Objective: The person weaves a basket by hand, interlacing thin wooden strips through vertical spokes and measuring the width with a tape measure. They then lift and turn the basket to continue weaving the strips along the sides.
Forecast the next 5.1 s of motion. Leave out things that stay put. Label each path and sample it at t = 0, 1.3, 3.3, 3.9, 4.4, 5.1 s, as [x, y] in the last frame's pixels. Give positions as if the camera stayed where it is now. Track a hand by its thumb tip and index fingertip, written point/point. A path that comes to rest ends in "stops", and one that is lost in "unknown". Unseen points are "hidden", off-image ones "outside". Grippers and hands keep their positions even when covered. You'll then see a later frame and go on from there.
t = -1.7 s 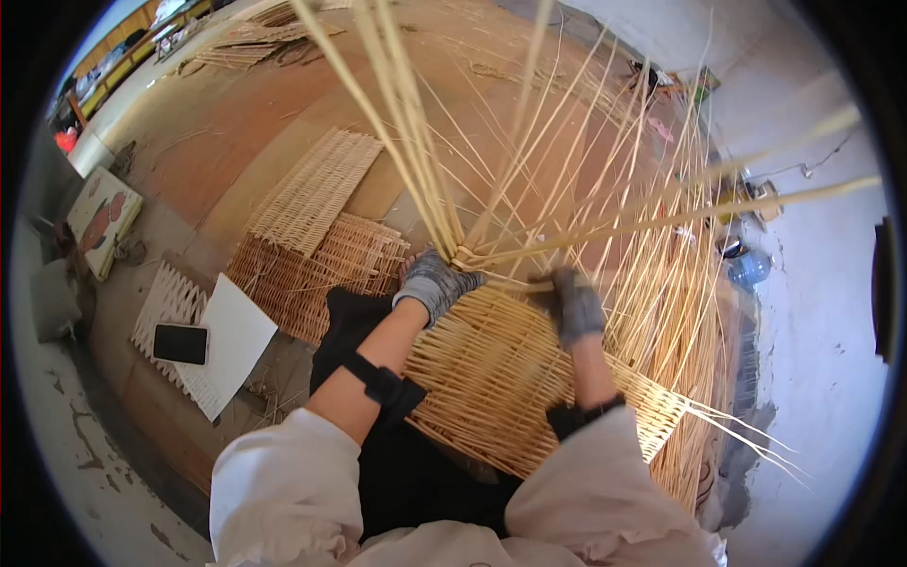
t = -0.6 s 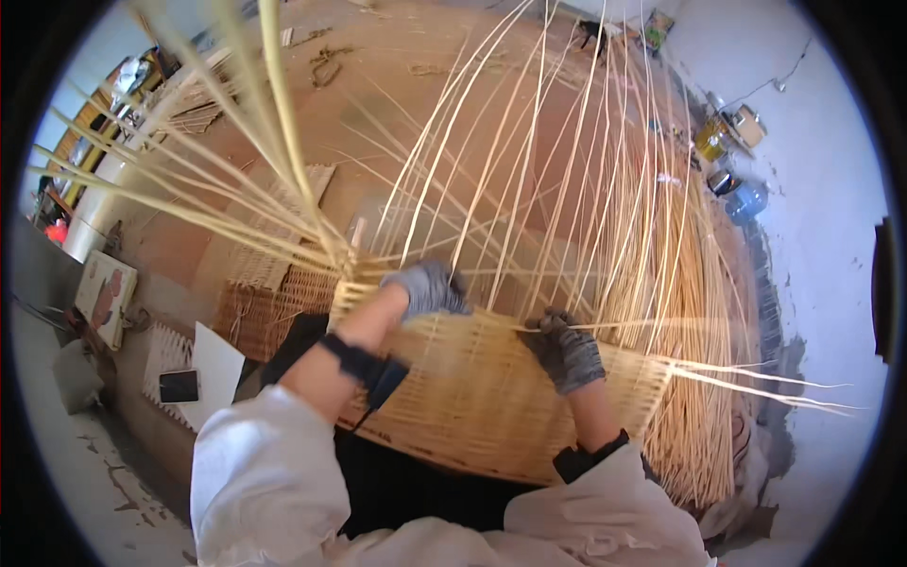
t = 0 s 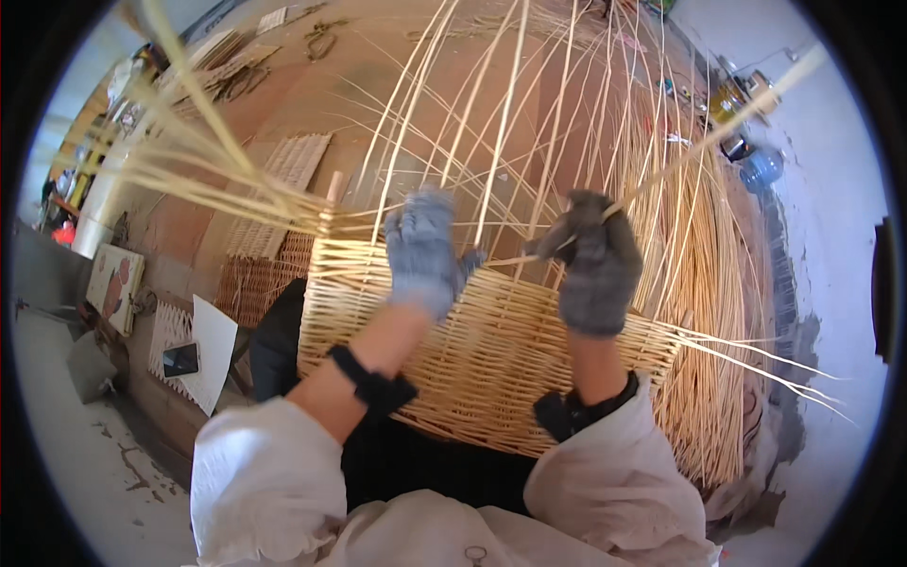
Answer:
woven wicker basket panel: [482, 354] [519, 354] [460, 339] [468, 342] [485, 353] [486, 350]
thin willow strip: [624, 203] [633, 171] hidden hidden hidden hidden
thin willow strip: hidden hidden [579, 253] [530, 228] [573, 155] [701, 331]
left hand: [478, 245]/[443, 197] [624, 343]/[615, 286] [367, 261]/[363, 229] [451, 302]/[431, 248] [520, 320]/[513, 258] [589, 306]/[584, 261]
right hand: [603, 215]/[596, 207] [638, 202]/[642, 197] [505, 231]/[497, 234] [539, 192]/[535, 186] [562, 224]/[566, 204] [676, 315]/[679, 304]

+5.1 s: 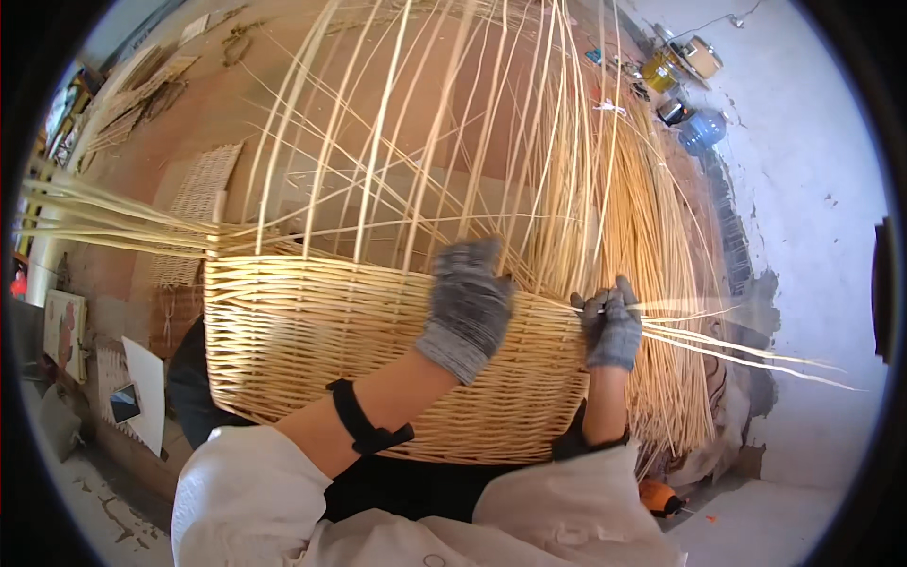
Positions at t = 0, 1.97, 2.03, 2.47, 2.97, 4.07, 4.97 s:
woven wicker basket panel: [397, 354] [353, 342] [360, 337] [356, 349] [380, 355] [412, 350] [399, 356]
thin willow strip: hidden [363, 115] [382, 224] [512, 257] [516, 217] [668, 333] hidden
left hand: [502, 295]/[489, 245] [280, 241]/[271, 254] [262, 247]/[254, 261] [355, 306]/[343, 246] [458, 313]/[448, 256] [597, 350]/[586, 298] [467, 306]/[467, 288]
right hand: [612, 291]/[616, 279] [384, 146]/[387, 135] [379, 175]/[382, 166] [414, 241]/[423, 240] [499, 206]/[506, 191] [671, 320]/[661, 318] [589, 311]/[614, 284]

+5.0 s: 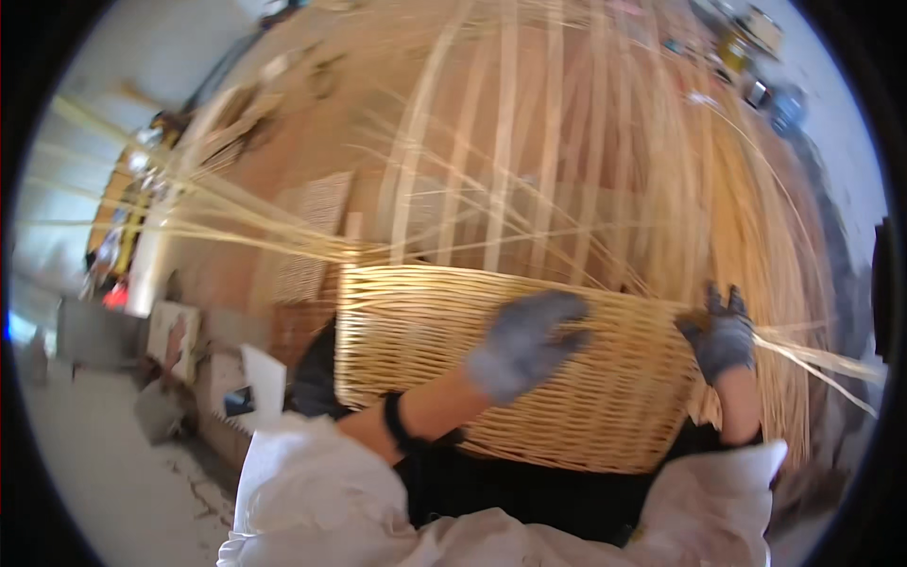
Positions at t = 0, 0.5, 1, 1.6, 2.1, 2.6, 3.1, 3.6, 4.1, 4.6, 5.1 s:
woven wicker basket panel: [510, 369] [468, 362] [467, 360] [502, 362] [498, 361] [496, 369] [495, 371] [512, 367] [514, 364] [533, 355] [463, 349]
thin willow strip: hidden [466, 132] [556, 232] [479, 59] [596, 187] [607, 267] [597, 225] [692, 260] [745, 286] [805, 330] hidden
left hand: [572, 319]/[572, 302] [388, 291]/[374, 272] [386, 279]/[377, 263] [432, 256]/[419, 259] [447, 253]/[411, 240] [532, 313]/[515, 263] [536, 315]/[510, 272] [575, 265]/[569, 218] [631, 328]/[612, 288] [684, 329]/[670, 290] [394, 271]/[376, 256]
right hand: [689, 318]/[712, 288] [405, 232]/[408, 231] [476, 279]/[456, 263] [451, 107]/[446, 99] [574, 211]/[563, 206] [622, 225]/[616, 212] [593, 207]/[592, 201] [637, 258]/[630, 253] [702, 278]/[706, 267] [757, 310]/[765, 292] [317, 209]/[317, 211]

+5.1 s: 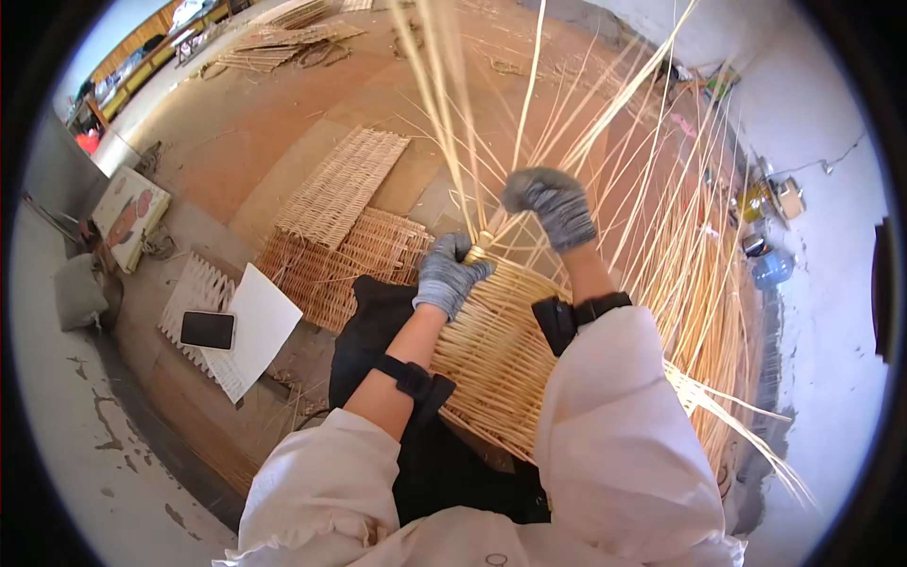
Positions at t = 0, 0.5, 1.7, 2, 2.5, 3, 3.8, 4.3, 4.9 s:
woven wicker basket panel: [524, 361] [530, 371] [565, 395] [561, 389] [565, 384] [553, 382] [551, 382] [544, 369] [545, 366]
thin willow strip: [581, 142] [573, 209] [666, 362] [634, 219] [708, 364] [719, 378] [730, 414] hidden hidden
left hand: [488, 267]/[471, 243] [482, 259]/[466, 241] [534, 282]/[527, 249] [570, 343]/[560, 291] [604, 352]/[615, 312] [644, 342]/[650, 315] [679, 408]/[678, 377] [472, 262]/[467, 250] [503, 275]/[487, 248]
right hand: [516, 182]/[501, 181] [546, 238]/[528, 237] [609, 321]/[608, 314] [623, 267]/[626, 261] [654, 330]/[649, 326] [680, 364]/[682, 358] [698, 372]/[721, 368] [592, 286]/[583, 267] [600, 295]/[597, 295]

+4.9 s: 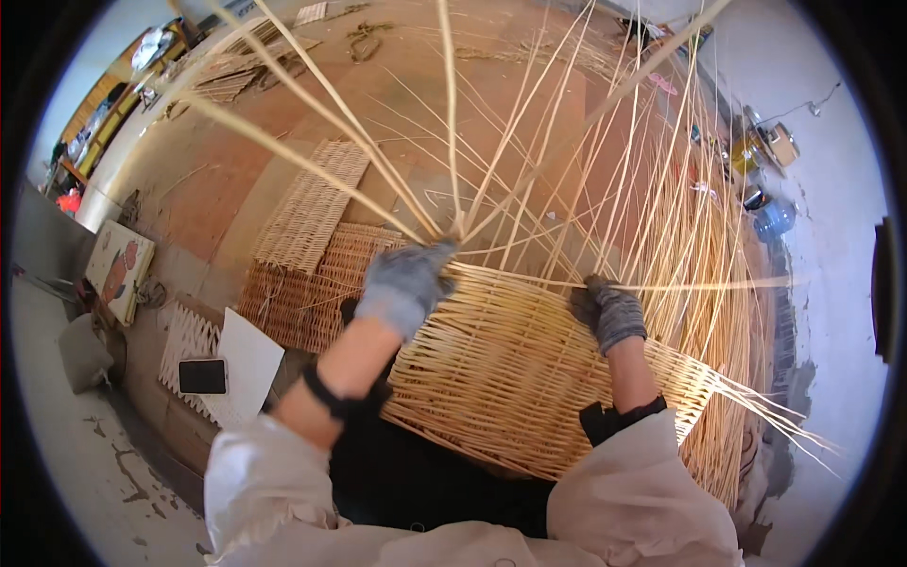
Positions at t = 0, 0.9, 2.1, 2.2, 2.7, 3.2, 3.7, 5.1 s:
woven wicker basket panel: [531, 371] [558, 381] [561, 381] [528, 379] [519, 373] [511, 369] [542, 380] [563, 386]
thin willow strip: hidden hidden hidden hidden [622, 283] [647, 281] [610, 216] [726, 385]
left hand: [467, 284]/[448, 255] [596, 336]/[595, 288] [479, 274]/[448, 256] [417, 265]/[402, 244] [448, 248]/[440, 232] [433, 234]/[420, 235] [565, 337]/[557, 281] [695, 394]/[691, 358]
right hand: [586, 283]/[583, 282] [660, 286]/[670, 275] [661, 333]/[660, 307] [457, 279]/[463, 245] [547, 257]/[546, 251] [595, 259]/[581, 254] [599, 249]/[602, 240] [732, 374]/[726, 372]

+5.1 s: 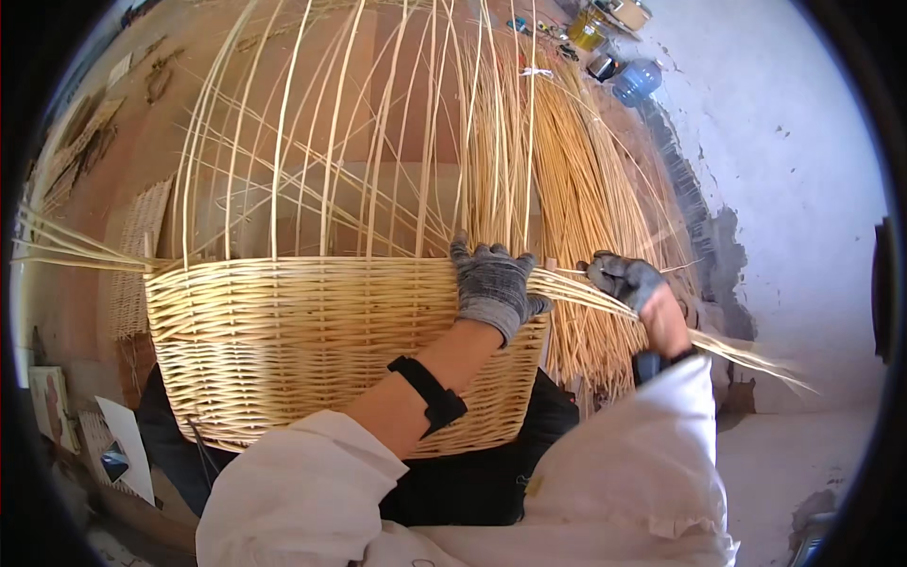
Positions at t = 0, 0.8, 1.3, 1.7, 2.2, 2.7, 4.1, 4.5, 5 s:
woven wicker basket panel: [351, 352] [349, 353] [285, 355] [268, 352] [291, 360] [310, 356] [362, 339] [286, 353] [275, 347]
thin willow strip: hidden hidden [239, 136] [220, 213] [349, 167] [455, 192] hidden hidden hidden
thin willow strip: hidden hidden hidden hidden hidden hidden hidden [130, 204] [342, 221]
left hand: [545, 301]/[524, 258] [548, 257]/[539, 236] [184, 298]/[163, 279] [196, 288]/[185, 269] [237, 279]/[227, 247] [282, 288]/[256, 266] [369, 290]/[352, 237] [199, 279]/[185, 267] [182, 265]/[185, 251]
right hand: [605, 256]/[596, 257] [519, 287]/[530, 279] [218, 205]/[228, 204] [231, 184]/[225, 206] [298, 201]/[282, 207] [381, 225]/[376, 217] [654, 262]/[671, 246] [114, 289]/[117, 262] [286, 216]/[287, 215]

